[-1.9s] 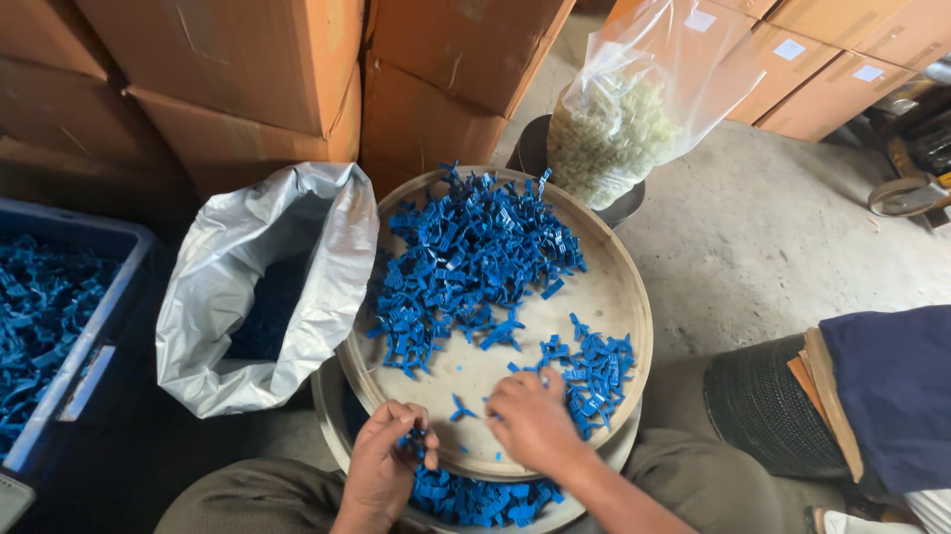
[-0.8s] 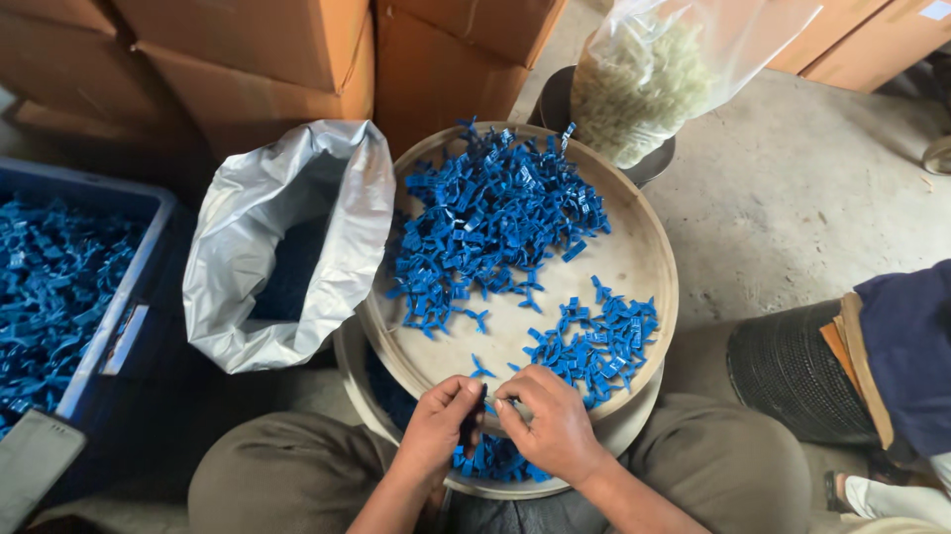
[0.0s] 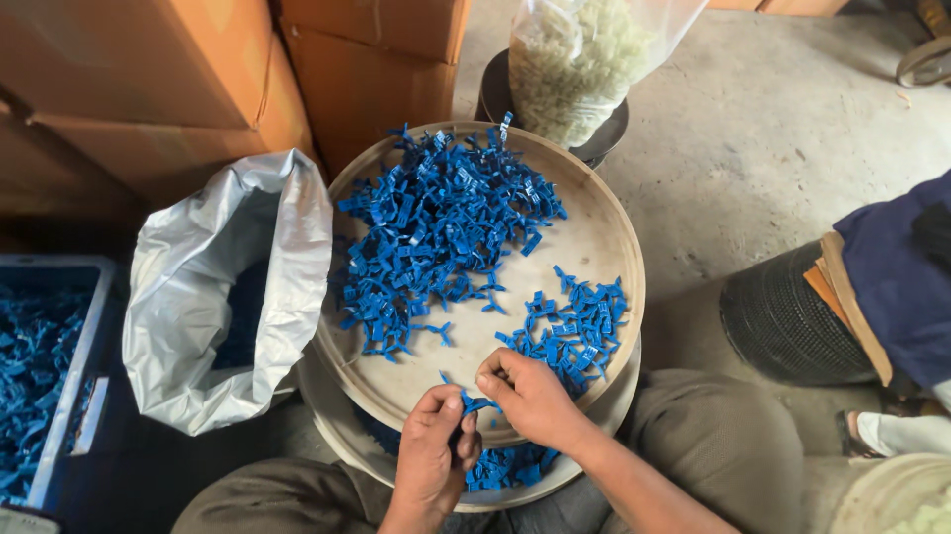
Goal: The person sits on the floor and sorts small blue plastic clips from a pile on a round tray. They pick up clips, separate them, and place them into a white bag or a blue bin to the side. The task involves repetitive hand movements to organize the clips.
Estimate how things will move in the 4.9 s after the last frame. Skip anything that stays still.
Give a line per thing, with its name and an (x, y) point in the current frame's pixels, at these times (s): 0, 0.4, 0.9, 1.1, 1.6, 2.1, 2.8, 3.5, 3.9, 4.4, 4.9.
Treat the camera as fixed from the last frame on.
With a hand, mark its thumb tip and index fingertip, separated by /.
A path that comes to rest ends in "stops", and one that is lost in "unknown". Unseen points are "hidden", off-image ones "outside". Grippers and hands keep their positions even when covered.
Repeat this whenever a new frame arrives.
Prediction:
handful of blue plastic clips: (458, 436) (450, 431) (442, 425) (445, 460) (346, 444) (359, 438) (372, 437) (357, 436) (359, 433) (376, 455) (391, 458)
left hand: (455, 396)/(461, 395) (459, 373)/(453, 373) (431, 375)/(446, 385) (419, 403)/(450, 403) (304, 409)/(328, 393) (312, 399)/(339, 386) (360, 387)/(375, 398) (341, 385)/(349, 398) (340, 384)/(349, 392) (363, 394)/(378, 411) (381, 397)/(392, 424)
right hand: (481, 382)/(485, 385) (505, 374)/(506, 383) (496, 367)/(496, 367) (453, 417)/(452, 409) (477, 412)/(475, 381) (477, 321)/(477, 296) (393, 360)/(378, 326) (433, 369)/(410, 347) (509, 385)/(484, 373) (427, 386)/(424, 378) (444, 393)/(428, 380)

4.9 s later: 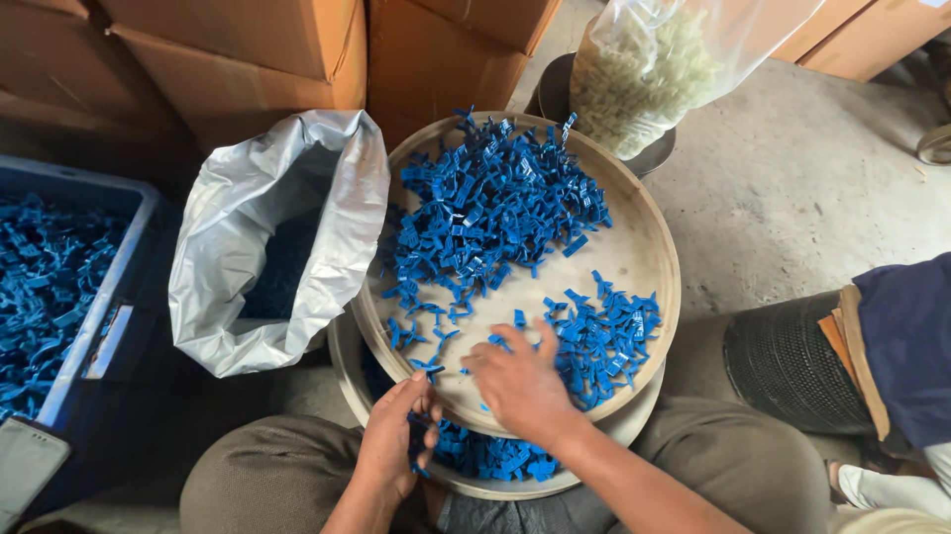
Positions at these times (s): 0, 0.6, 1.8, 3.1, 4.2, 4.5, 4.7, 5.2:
left hand: (416, 373)/(423, 402) (421, 384)/(440, 399) (425, 376)/(439, 387) (422, 381)/(430, 392) (421, 375)/(428, 389) (423, 378)/(431, 391) (422, 379)/(428, 392) (402, 373)/(429, 382)
right hand: (482, 380)/(469, 364) (500, 368)/(498, 340) (507, 356)/(512, 351) (449, 346)/(441, 320) (491, 327)/(482, 313) (480, 365)/(474, 354) (474, 383)/(472, 372) (437, 381)/(428, 360)

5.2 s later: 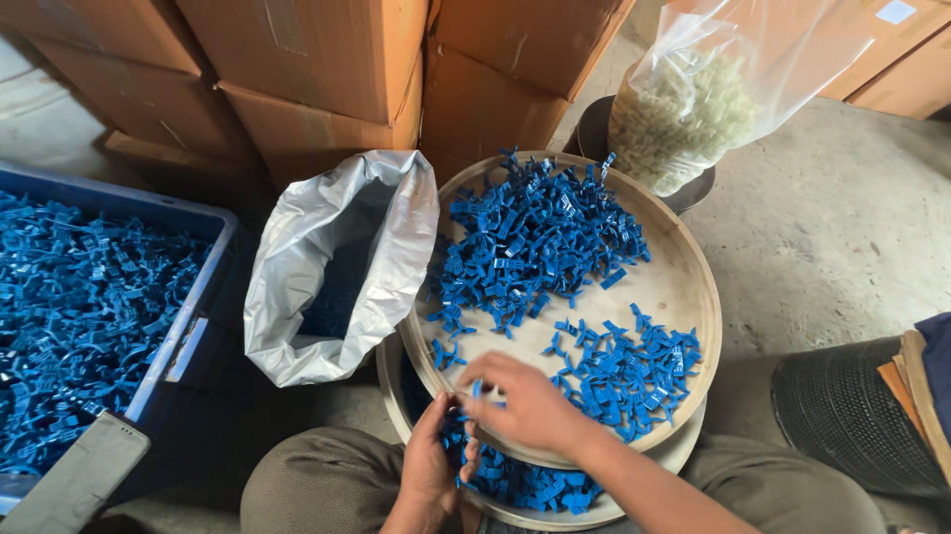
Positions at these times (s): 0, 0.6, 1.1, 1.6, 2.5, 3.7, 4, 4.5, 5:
small heap of blue plastic clips: (627, 374) (627, 374) (627, 374) (627, 374) (627, 374) (631, 359) (629, 368) (626, 365) (607, 363)
left hand: (442, 397)/(466, 406) (443, 405)/(447, 409) (456, 414)/(458, 412) (456, 414)/(457, 418) (305, 296)/(322, 278) (543, 438)/(531, 356) (558, 437)/(536, 349) (548, 392)/(540, 336) (560, 369)/(550, 327)
right hand: (476, 404)/(467, 383) (518, 422)/(511, 403) (493, 392)/(489, 362) (542, 350)/(542, 335) (665, 363)/(667, 343) (626, 362)/(640, 332) (626, 357)/(635, 335) (611, 360)/(627, 325) (599, 387)/(602, 338)

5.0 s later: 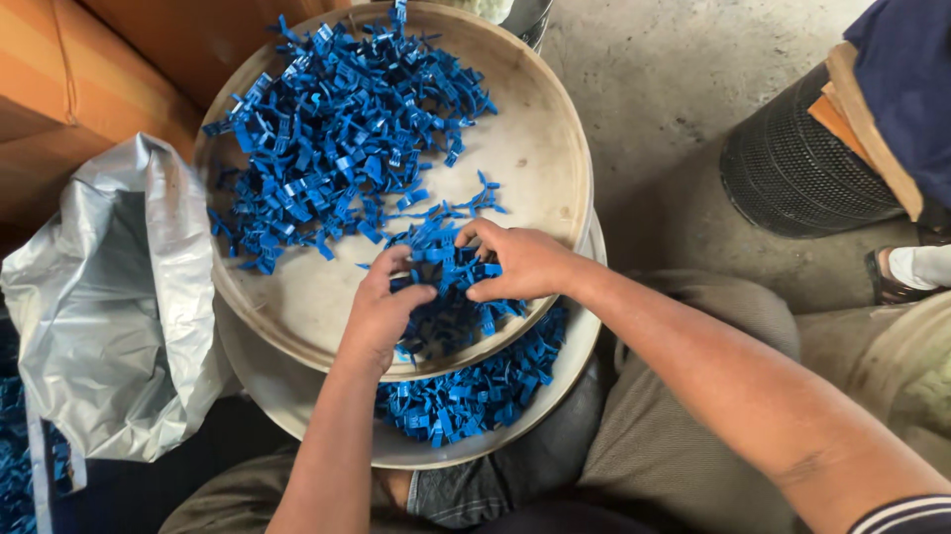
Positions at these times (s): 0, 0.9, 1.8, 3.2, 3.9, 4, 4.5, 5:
small heap of blue plastic clips: (444, 282) (446, 299) (448, 309) (461, 296) (463, 305) (457, 317) (421, 364) (389, 411)
left hand: (432, 295)/(412, 251) (438, 297)/(438, 260) (398, 368)/(376, 340) (445, 305)/(434, 273) (457, 312)/(446, 275) (451, 327)/(442, 292) (416, 433)/(408, 403) (327, 398)/(299, 389)
right hand: (474, 298)/(466, 240) (464, 333)/(429, 276) (447, 284)/(444, 235) (475, 311)/(450, 262) (486, 323)/(452, 277) (486, 335)/(449, 296) (476, 428)/(440, 424) (452, 362)/(438, 296)

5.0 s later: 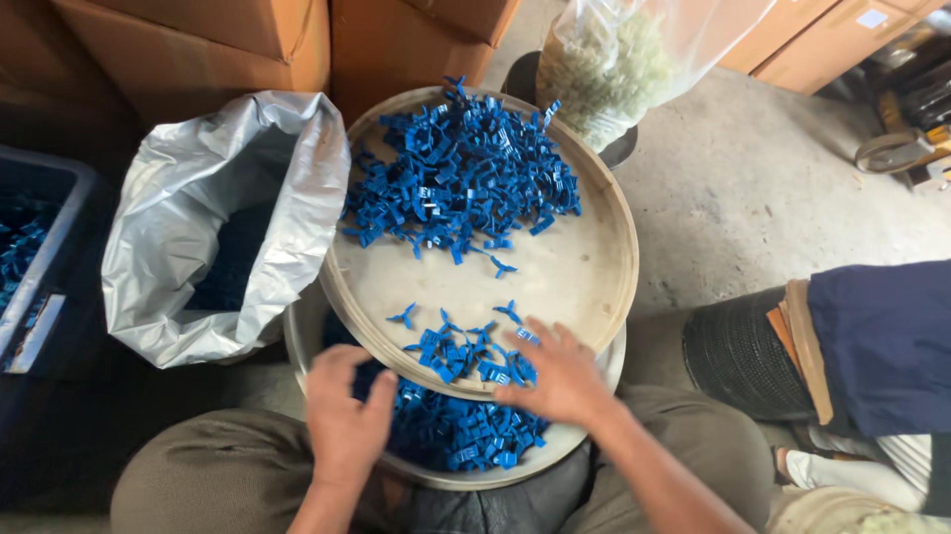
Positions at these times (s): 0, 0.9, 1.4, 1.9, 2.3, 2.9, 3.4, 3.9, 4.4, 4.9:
left hand: (391, 375)/(368, 357) (318, 320)/(297, 332) (328, 320)/(301, 332) (326, 320)/(295, 331) (332, 327)/(308, 329) (336, 327)/(299, 331) (339, 324)/(304, 331) (348, 326)/(298, 335) stops
right hand: (502, 390)/(510, 329) (466, 447)/(473, 415) (419, 381)/(418, 328) (468, 396)/(459, 375) (484, 351)/(482, 325) (473, 376)/(483, 359) (410, 339)/(407, 314) (490, 369)/(492, 347) (494, 441)/(492, 407) (494, 479)/(491, 473)

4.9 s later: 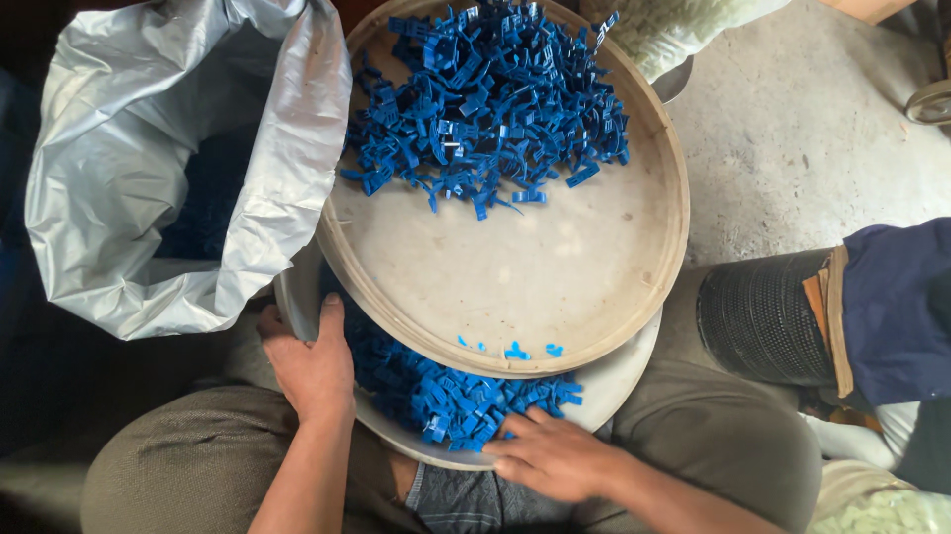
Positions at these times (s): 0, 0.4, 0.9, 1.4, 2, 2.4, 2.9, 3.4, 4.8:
small heap of blue plastic clips: (461, 400) (425, 384) (440, 392) (434, 391) (435, 391) (400, 375) (411, 382) (432, 389) (447, 391)
left hand: (335, 298)/(277, 304) (335, 295)/(289, 301) (341, 303)/(298, 303) (340, 302)/(293, 304) (336, 301)/(295, 306) (330, 296)/(297, 304) (322, 297)/(295, 303) (327, 299)/(299, 305) (342, 301)/(274, 297)
right hand: (501, 472)/(495, 459) (468, 425)/(472, 406) (472, 343)/(464, 309) (500, 395)/(491, 346) (502, 369)/(490, 333) (431, 415)/(421, 388) (414, 335)/(409, 304) (434, 328)/(424, 294) (559, 391)/(564, 370)

